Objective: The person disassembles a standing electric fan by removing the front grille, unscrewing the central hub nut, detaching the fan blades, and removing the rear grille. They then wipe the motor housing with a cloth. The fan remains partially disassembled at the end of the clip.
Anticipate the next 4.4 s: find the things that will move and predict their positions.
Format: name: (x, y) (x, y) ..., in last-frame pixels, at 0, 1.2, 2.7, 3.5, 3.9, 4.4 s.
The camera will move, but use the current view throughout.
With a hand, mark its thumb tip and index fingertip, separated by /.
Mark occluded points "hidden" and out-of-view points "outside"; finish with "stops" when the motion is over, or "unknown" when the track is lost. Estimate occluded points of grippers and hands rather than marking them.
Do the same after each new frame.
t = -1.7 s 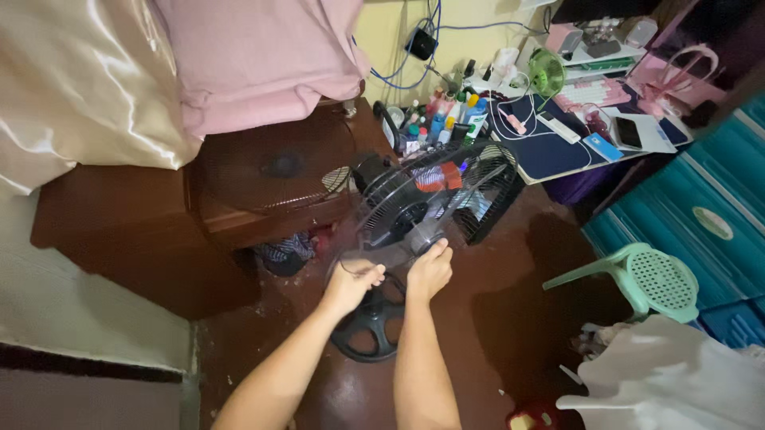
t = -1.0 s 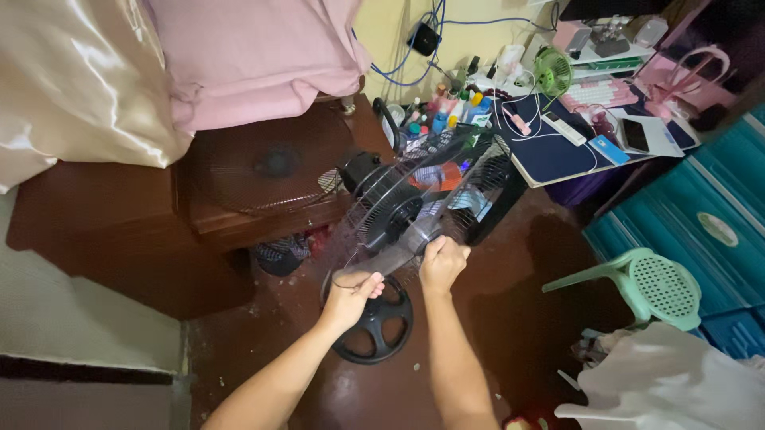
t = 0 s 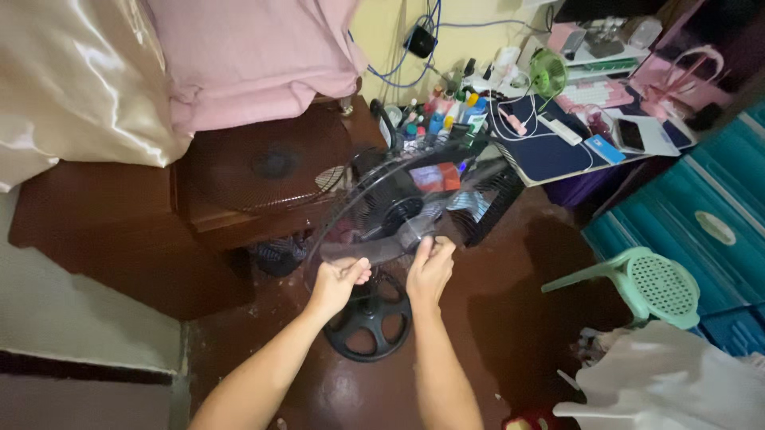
black standing fan with rear grille: (400, 213) (405, 220) (422, 228) (441, 224) (432, 219) (432, 219)
left hand: (364, 263)/(368, 267) (351, 263)/(356, 266) (366, 257)/(367, 256) (375, 249)/(377, 252) (374, 248)/(375, 253) (369, 249)/(373, 252)
right hand: (426, 241)/(434, 240) (418, 249)/(425, 249) (410, 264)/(424, 253) (418, 264)/(439, 246) (416, 255)/(425, 252) (413, 258)/(423, 255)

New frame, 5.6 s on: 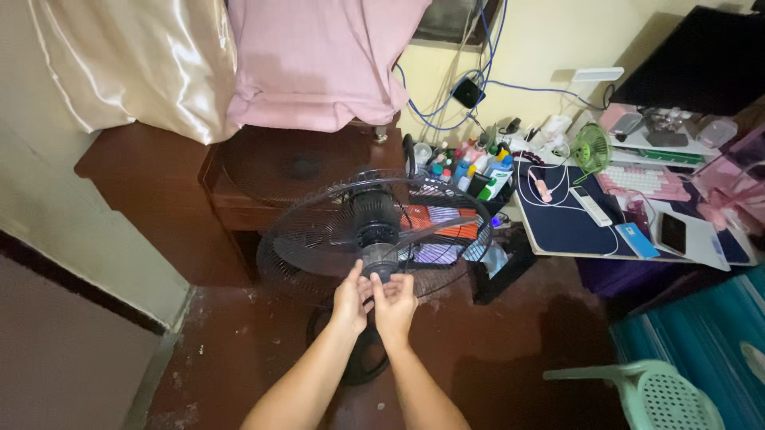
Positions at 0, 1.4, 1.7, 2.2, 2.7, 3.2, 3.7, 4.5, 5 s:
left hand: (357, 263)/(366, 276) (372, 265)/(362, 272) (377, 268)/(361, 272) (364, 268)/(359, 274) (381, 267)/(356, 264) (379, 282)/(383, 258) (358, 274)/(349, 260) (359, 272)/(358, 267) (359, 273)/(360, 267)
right hand: (374, 277)/(389, 279) (398, 262)/(393, 267) (401, 259)/(391, 266) (399, 260)/(391, 266) (392, 264)/(389, 267) (395, 265)/(390, 266) (375, 275)/(392, 270) (389, 273)/(386, 272) (369, 273)/(385, 274)

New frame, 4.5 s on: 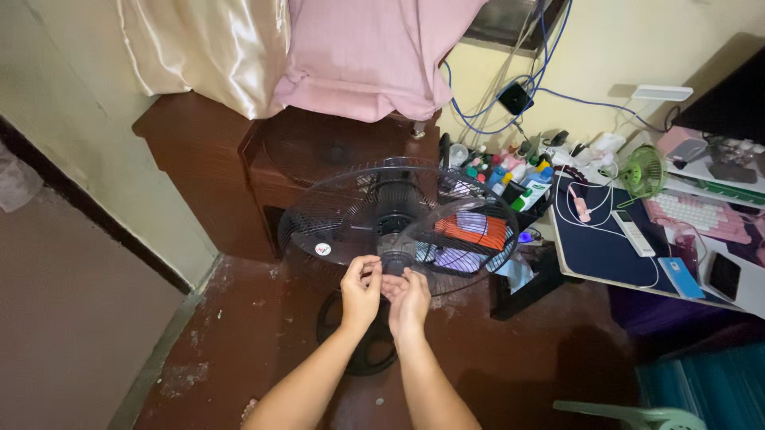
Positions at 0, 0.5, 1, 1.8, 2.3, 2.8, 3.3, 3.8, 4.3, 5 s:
small black blade cap nut: (394, 266) (395, 263) (393, 264) (388, 273) (360, 272) (234, 230) (185, 176) (226, 147) (229, 136) (230, 131)
left hand: (380, 266)/(378, 261) (379, 267)/(381, 261) (382, 272)/(380, 263) (381, 276)/(382, 269) (353, 275)/(356, 268) (236, 242)/(238, 234) (196, 195)/(195, 187) (202, 175)/(193, 152) (203, 180)/(195, 159) (215, 208)/(222, 204)
right hand: (408, 271)/(405, 270) (389, 268)/(405, 272) (399, 266)/(399, 276) (397, 274)/(396, 282) (365, 282)/(372, 264) (253, 269)/(276, 228) (220, 188)/(217, 190) (243, 156)/(247, 156) (246, 149)/(251, 147) (227, 203)/(222, 198)

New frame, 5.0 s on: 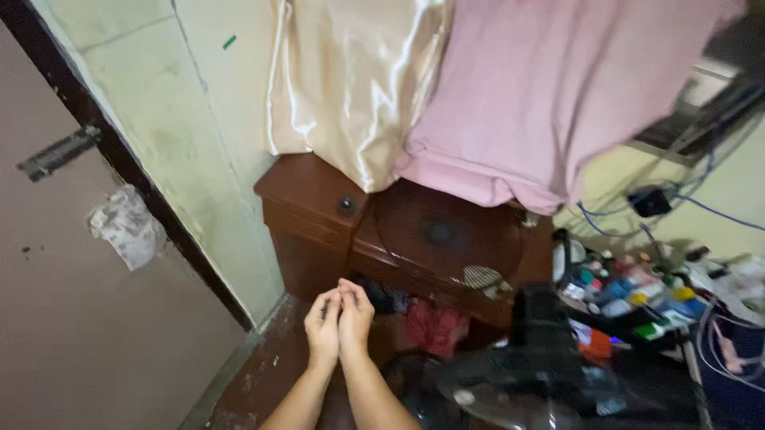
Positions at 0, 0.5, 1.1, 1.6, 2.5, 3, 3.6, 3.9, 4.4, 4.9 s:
translucent fan blade: (552, 404) (552, 404) (552, 404) (552, 398) (562, 417) outside outside outside (306, 422) (290, 293)
left hand: (337, 297)/(343, 291) (400, 386)/(407, 381) outside/(554, 401) (544, 424)/(551, 370) outside/(554, 402) outside/(551, 428) outside outside outside/(305, 419) (290, 297)/(290, 260)
right hand: (347, 289)/(342, 282) (423, 418)/(426, 393) outside/(606, 414) (538, 418)/(558, 380) outside/(571, 413) outside outside outside outside/(324, 411) (292, 306)/(298, 285)

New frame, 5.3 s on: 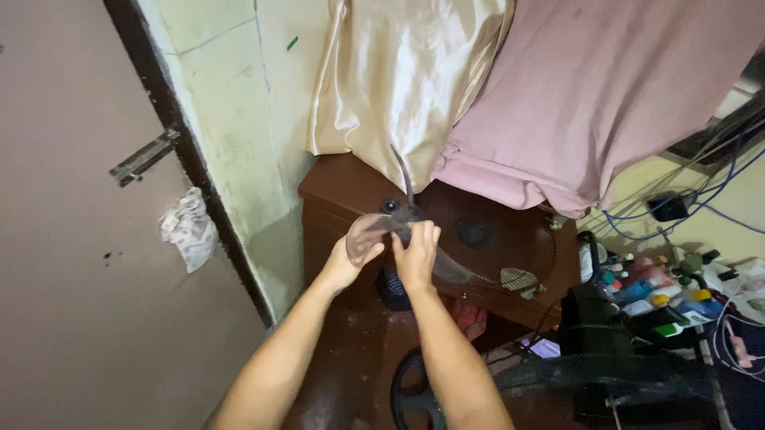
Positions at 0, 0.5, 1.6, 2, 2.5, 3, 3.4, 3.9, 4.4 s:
translucent fan blade: (405, 223) (391, 194) (363, 173) (364, 176) stops
left hand: (382, 245)/(377, 216) (324, 202)/(344, 200) (330, 201)/(324, 197) (328, 201)/(317, 200) (337, 203)/(328, 194) (416, 287)/(420, 278) (549, 359)/(557, 343) (617, 372)/(628, 357) (611, 353)/(619, 336)
right hand: (394, 236)/(408, 225) (383, 208)/(389, 195) (361, 184)/(360, 174) (361, 192)/(363, 175) (352, 212)/(358, 200) (393, 304)/(401, 290) (513, 369)/(527, 356) (631, 402)/(633, 406) (571, 382)/(600, 377)

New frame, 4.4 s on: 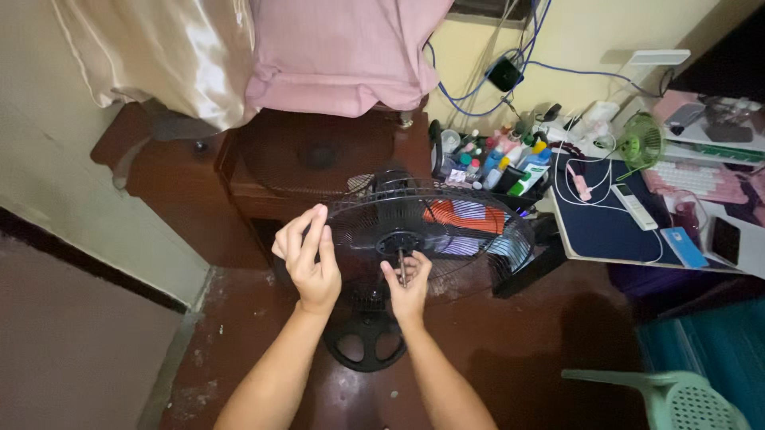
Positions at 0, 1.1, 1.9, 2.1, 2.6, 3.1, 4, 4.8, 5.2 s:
black standing fan with rear grille: (398, 239) (406, 233) (405, 227) (405, 224) (402, 226) (399, 232) (404, 246) stops
left hand: (328, 230)/(322, 211) (336, 239)/(314, 215) (292, 253)/(267, 239) (282, 248)/(268, 233) (278, 244)/(264, 227) (332, 257)/(309, 238) (357, 267)/(343, 239) (341, 275)/(330, 248) (341, 275)/(329, 249)
right hand: (385, 268)/(412, 254) (390, 244)/(420, 243) (386, 240)/(407, 229) (384, 238)/(405, 227) (396, 254)/(383, 237) (401, 259)/(412, 241) (431, 275)/(408, 272) (427, 249)/(409, 256) (411, 250)/(425, 252)

